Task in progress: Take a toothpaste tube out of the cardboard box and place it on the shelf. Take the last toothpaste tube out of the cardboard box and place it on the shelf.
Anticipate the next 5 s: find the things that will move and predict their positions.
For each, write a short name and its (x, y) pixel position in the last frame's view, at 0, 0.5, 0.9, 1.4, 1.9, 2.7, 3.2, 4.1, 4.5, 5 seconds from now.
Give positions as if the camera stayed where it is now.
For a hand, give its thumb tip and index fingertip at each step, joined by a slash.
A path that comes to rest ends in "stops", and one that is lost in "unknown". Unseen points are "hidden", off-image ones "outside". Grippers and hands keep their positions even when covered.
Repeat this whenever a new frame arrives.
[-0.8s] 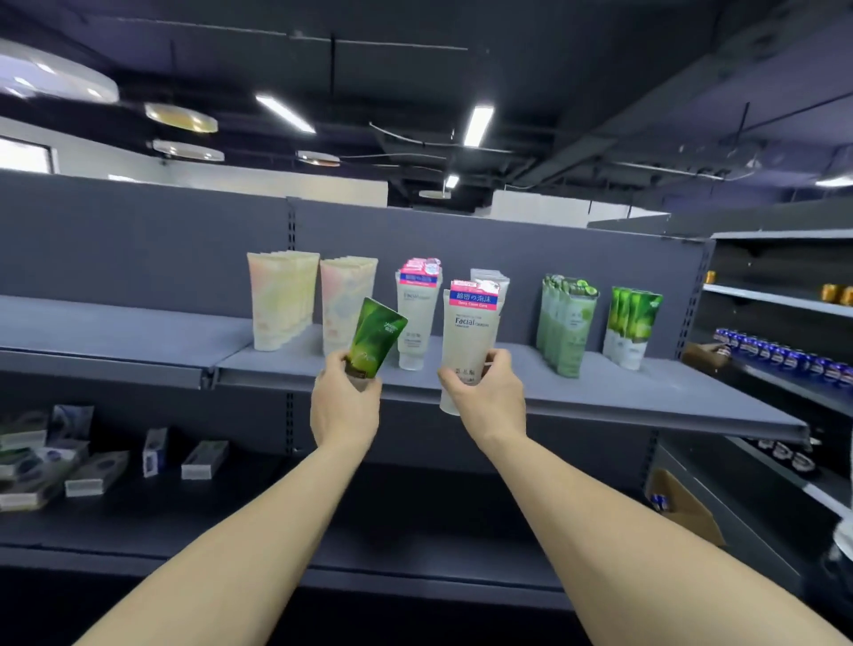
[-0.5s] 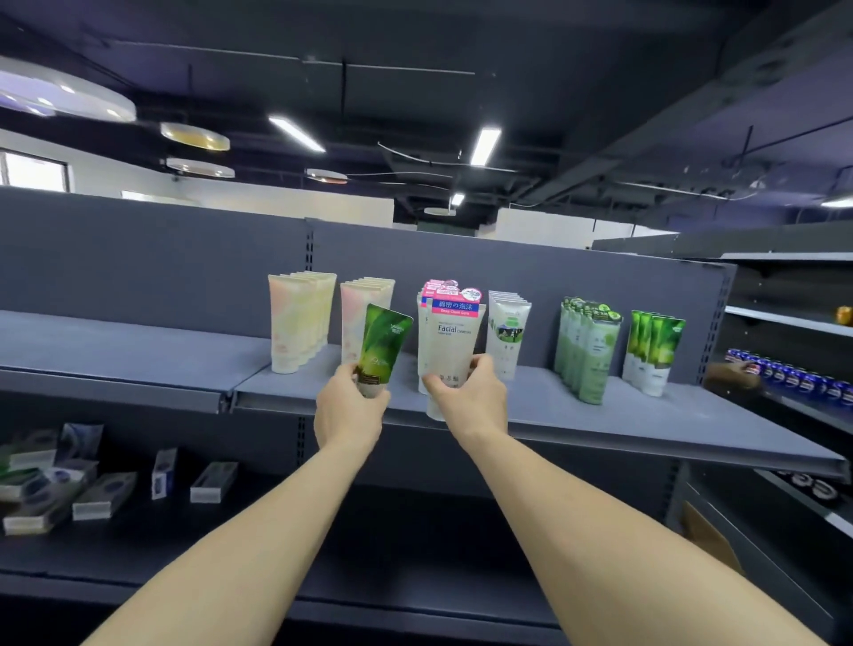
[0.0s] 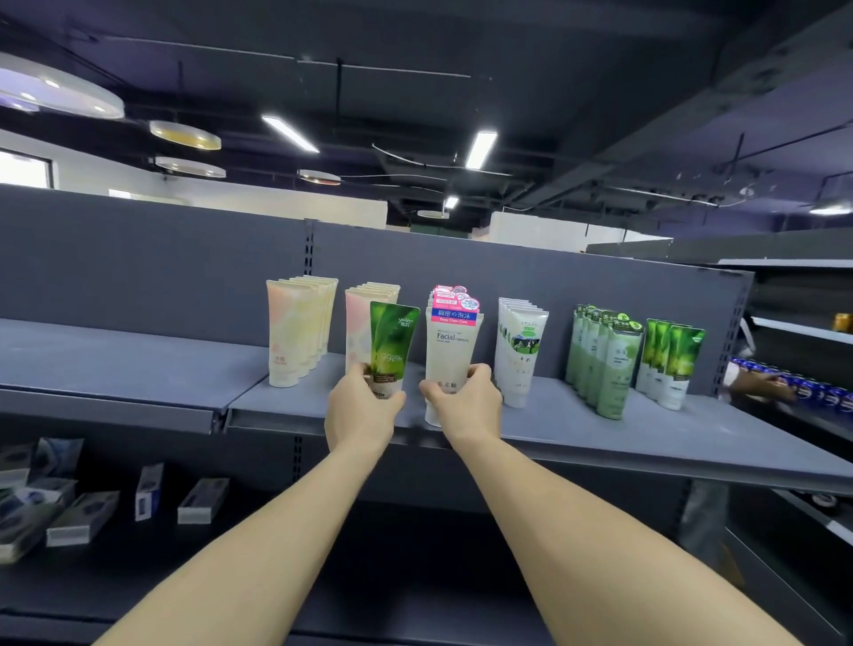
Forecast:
green tube with white cap: (391, 349) (394, 349) (409, 350) (558, 374) (723, 379) (690, 365) stops
left hand: (401, 387)/(383, 373) (402, 388)/(381, 372) (425, 388)/(400, 376) (579, 412)/(553, 397) (754, 421)/(725, 407) (709, 393)/(685, 388) (713, 405)/(678, 391) outside outside outside
right hand: (423, 381)/(461, 373) (434, 382)/(466, 378) (453, 385)/(492, 374) (608, 405)/(619, 399) (748, 408)/(746, 405) (718, 384)/(711, 390) (735, 387)/(728, 391) (682, 617)/(671, 599) outside outside

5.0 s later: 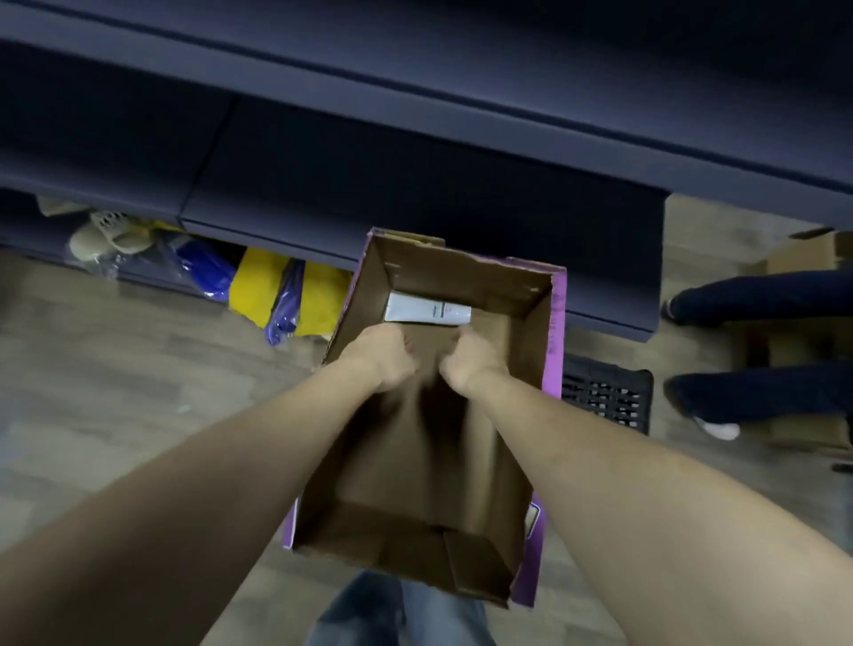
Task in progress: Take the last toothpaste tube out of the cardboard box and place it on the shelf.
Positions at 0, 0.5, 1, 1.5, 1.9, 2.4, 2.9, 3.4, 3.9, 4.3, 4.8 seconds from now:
green tube with white cap: (428, 310) (416, 307) (425, 318) (457, 329) (438, 315) hidden hidden hidden hidden hidden hidden
left hand: (415, 358)/(407, 366) (420, 365)/(411, 359) (418, 365)/(412, 360) (423, 358)/(413, 362) (392, 356)/(393, 347) (167, 165)/(213, 114) unknown
right hand: (444, 355)/(457, 331) (445, 329)/(449, 308) (444, 334)/(460, 313) (445, 352)/(467, 353) (425, 344)/(454, 335) outside/(442, 16) unknown

